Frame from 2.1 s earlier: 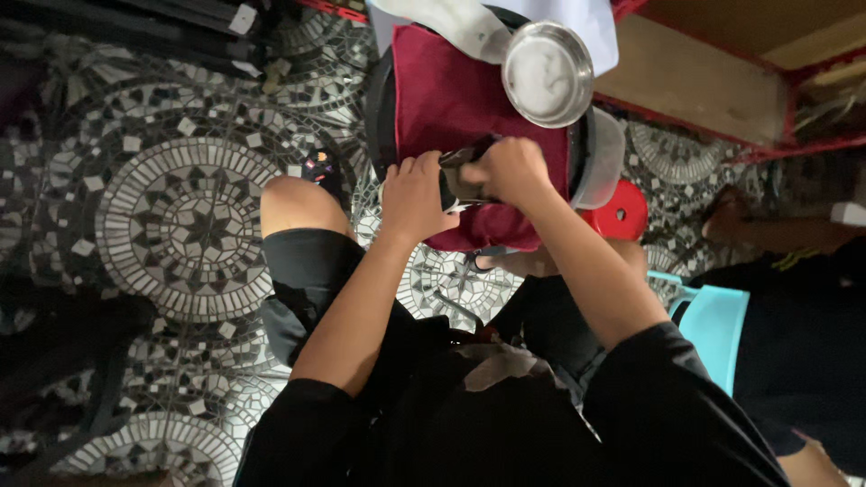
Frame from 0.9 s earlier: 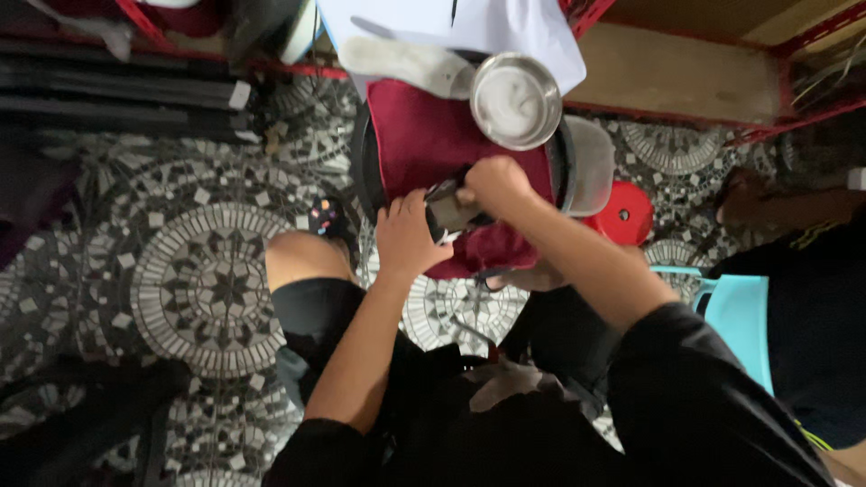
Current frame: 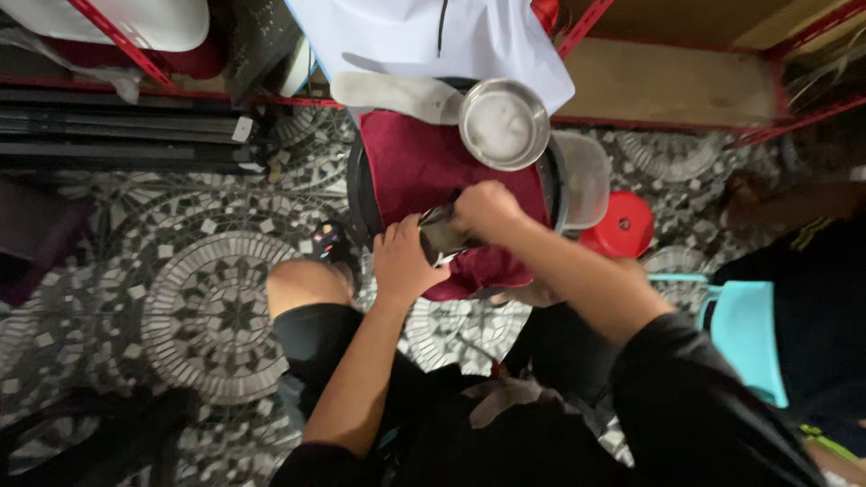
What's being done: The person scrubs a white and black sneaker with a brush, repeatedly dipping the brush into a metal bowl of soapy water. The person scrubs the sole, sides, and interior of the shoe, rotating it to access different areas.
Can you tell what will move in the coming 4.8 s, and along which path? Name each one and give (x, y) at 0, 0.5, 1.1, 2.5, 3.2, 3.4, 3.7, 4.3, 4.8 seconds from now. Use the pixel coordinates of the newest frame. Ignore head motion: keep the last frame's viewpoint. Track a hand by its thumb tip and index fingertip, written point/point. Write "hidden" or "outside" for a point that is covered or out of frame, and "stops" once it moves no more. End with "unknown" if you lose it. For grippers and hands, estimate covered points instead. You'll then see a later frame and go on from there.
black and white sneaker: (448, 233) (451, 232) (461, 223) (462, 227) (463, 223) (463, 223) (462, 225) (453, 235) (466, 253)
wooden scrub brush: (460, 219) (458, 215) (517, 151) (519, 98) (502, 114) (500, 110) (522, 104) (495, 174) (493, 219)
left hand: (447, 269)/(417, 217) (444, 270)/(421, 219) (457, 270)/(416, 206) (453, 259)/(422, 215) (452, 256)/(423, 214) (450, 260)/(424, 211) (451, 260)/(413, 211) (434, 284)/(406, 229) (447, 311)/(425, 260)
right hand: (461, 225)/(474, 214) (469, 208)/(474, 210) (522, 151)/(519, 157) (524, 112)/(533, 99) (499, 124)/(511, 114) (496, 124)/(509, 109) (512, 110)/(522, 119) (509, 168)/(505, 167) (486, 231)/(498, 209)

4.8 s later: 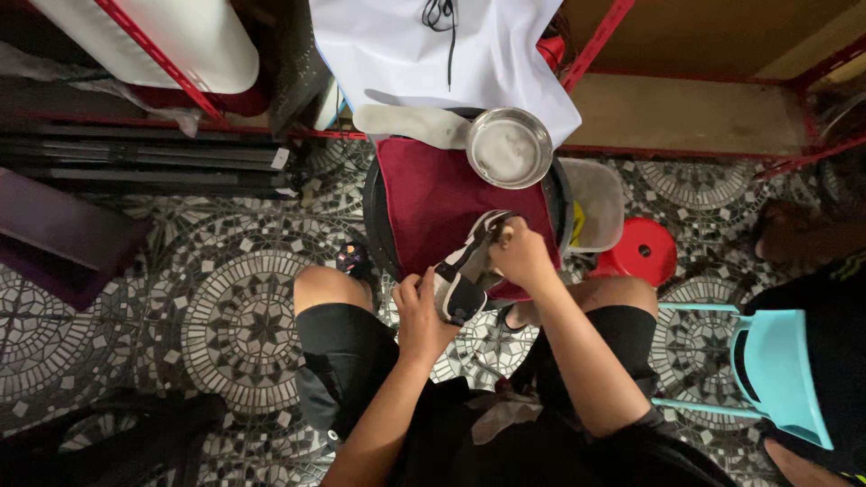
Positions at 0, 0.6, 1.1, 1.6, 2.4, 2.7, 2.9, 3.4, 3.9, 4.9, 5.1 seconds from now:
black and white sneaker: (471, 265) (465, 266) (467, 267) (468, 268) (469, 267) (468, 265) (469, 265) (469, 264) (472, 264) (455, 245) (447, 242)
wooden scrub brush: (502, 237) (485, 249) (474, 257) (472, 262) (470, 263) (472, 261) (473, 258) (486, 244) (479, 247) (602, 236) (586, 250)
left hand: (454, 321)/(431, 270) (453, 321)/(426, 264) (444, 322)/(431, 267) (446, 323)/(430, 272) (446, 322)/(432, 268) (446, 321)/(423, 262) (452, 317)/(422, 261) (452, 317)/(425, 259) (452, 324)/(425, 261) (423, 293)/(405, 236) (399, 297)/(365, 235)
right hand: (495, 248)/(508, 227) (472, 267)/(504, 236) (462, 283)/(489, 256) (467, 286)/(481, 263) (472, 278)/(483, 261) (474, 279)/(484, 263) (471, 274)/(488, 258) (484, 253)/(502, 243) (484, 251)/(498, 245) (645, 243)/(596, 204) (617, 242)/(575, 224)

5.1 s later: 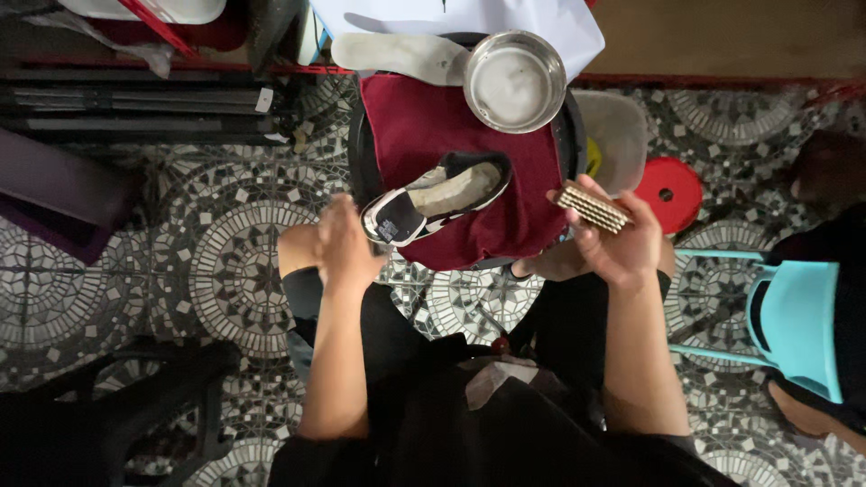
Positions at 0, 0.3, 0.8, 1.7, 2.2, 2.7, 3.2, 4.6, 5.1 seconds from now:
black and white sneaker: (438, 198) (438, 198) (438, 198) (460, 194) (479, 208) (463, 214) (455, 213) stops
wooden scrub brush: (591, 208) (566, 207) (561, 212) (608, 184) (609, 189) (611, 188) (612, 188) (531, 88) (462, 227)
left hand: (386, 260)/(346, 194) (448, 281)/(440, 269) (426, 274)/(428, 274) (465, 235)/(459, 243) (467, 233)/(464, 235) (454, 276)/(455, 249) (481, 304)/(458, 286) (480, 311)/(450, 246) (480, 306)/(447, 249)
right hand: (627, 200)/(581, 177) (589, 202)/(546, 184) (583, 208)/(552, 200) (628, 193)/(606, 194) (628, 198)/(604, 192) (631, 199)/(605, 193) (630, 195)/(605, 191) (538, 84)/(552, 79) (456, 242)/(459, 208)

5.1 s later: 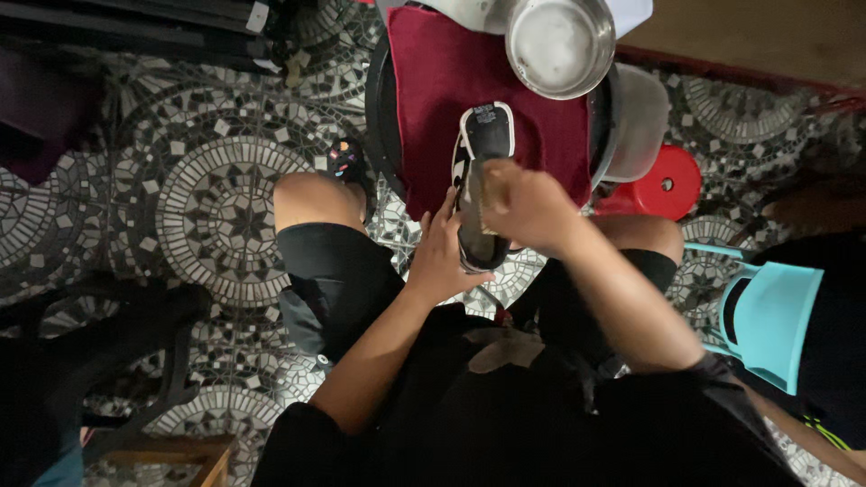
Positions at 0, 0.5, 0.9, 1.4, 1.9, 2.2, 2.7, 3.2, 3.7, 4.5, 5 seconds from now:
black and white sneaker: (483, 183) (481, 180) (482, 181) (482, 182) (483, 181) (481, 179) (485, 184) (489, 176) (488, 175) (476, 164) (439, 149)
wooden scrub brush: (492, 192) (477, 178) (482, 175) (490, 169) (476, 177) (488, 164) (482, 174) (488, 161) (484, 192) (593, 52) (571, 40)
left hand: (494, 277)/(469, 214) (489, 276)/(458, 210) (488, 276)/(459, 210) (485, 275)/(458, 208) (484, 275)/(454, 208) (483, 275)/(452, 208) (484, 275)/(456, 211) (485, 275)/(459, 207) (484, 266)/(467, 204) (460, 254)/(448, 247) (447, 237)/(441, 223)
right hand: (485, 208)/(490, 171) (469, 206)/(477, 195) (481, 201)/(479, 200) (473, 186)/(472, 181) (474, 197)/(476, 201) (471, 185)/(473, 182) (481, 165)/(481, 171) (463, 197)/(481, 196) (493, 202)/(501, 181) (607, 53)/(606, 63) (581, 41)/(587, 63)

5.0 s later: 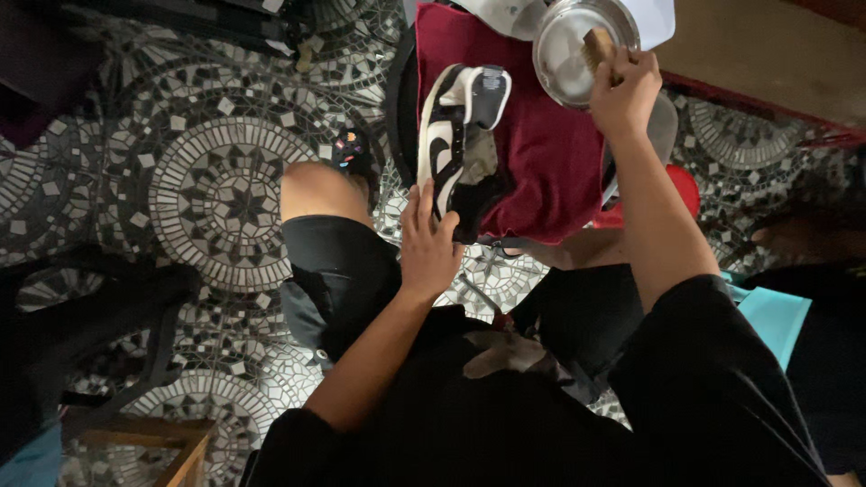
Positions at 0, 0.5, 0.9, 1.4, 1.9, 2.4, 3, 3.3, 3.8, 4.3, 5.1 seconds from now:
black and white sneaker: (460, 149) (468, 149) (470, 147) (472, 150) (469, 146) (469, 148) (470, 146) (473, 148) (479, 150) stops
wooden scrub brush: (599, 51) (630, 52) (631, 64) (585, 43) (619, 13) (615, 37) (493, 174) (491, 188) (500, 169) (481, 202) (483, 211)
left hand: (458, 238)/(455, 224) (444, 230)/(460, 224) (457, 225)/(469, 220) (458, 225)/(472, 221) (459, 224)/(472, 218) (454, 220)/(465, 220) (454, 231)/(463, 218) (456, 234)/(464, 217) (457, 233)/(465, 217) (457, 237)/(462, 217) (454, 221)/(464, 216)
right hand: (610, 54)/(613, 76) (633, 61)/(631, 57) (636, 75)/(634, 79) (581, 65)/(590, 60) (611, 42)/(631, 19) (610, 59)/(614, 64) (496, 192)/(500, 180) (493, 208)/(503, 189) (490, 210)/(501, 193) (496, 218)/(493, 204) (499, 227)/(486, 218)

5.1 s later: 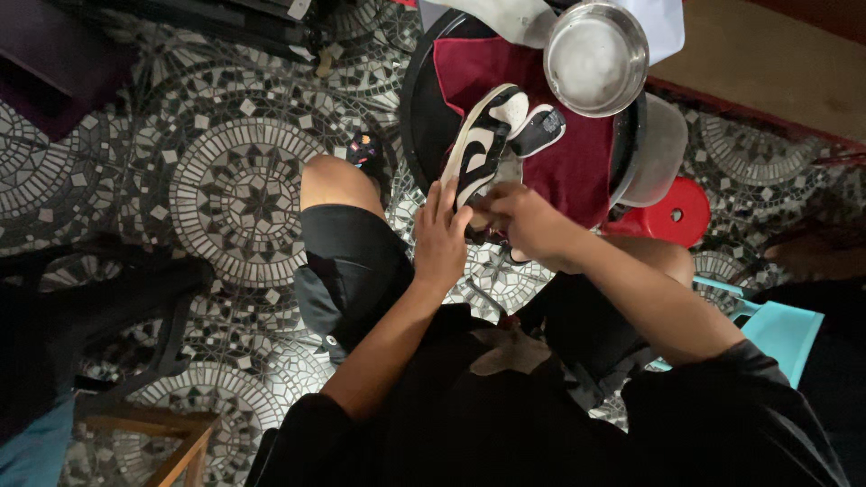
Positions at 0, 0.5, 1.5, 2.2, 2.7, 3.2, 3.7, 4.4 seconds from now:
black and white sneaker: (487, 154) (523, 166) (536, 202) (543, 200) (537, 204) (525, 186) (501, 162) (509, 167)
wooden scrub brush: (487, 212) (551, 178) (572, 198) (576, 198) (565, 198) (563, 189) (530, 189) (543, 173)
dark red towel: (533, 146) (533, 146) (511, 133) stops
left hand: (459, 220)/(467, 214) (495, 231)/(499, 227) (458, 70)/(429, 37) (448, 39)/(428, 36) (508, 221)/(491, 246) (508, 158)/(526, 167) (487, 147)/(496, 153) (498, 149)/(506, 159)
right hand: (502, 228)/(490, 219) (551, 191)/(552, 161) (560, 206)/(569, 186) (567, 203)/(572, 188) (559, 203)/(567, 185) (548, 197)/(560, 171) (520, 239)/(517, 214) (533, 167)/(552, 183)

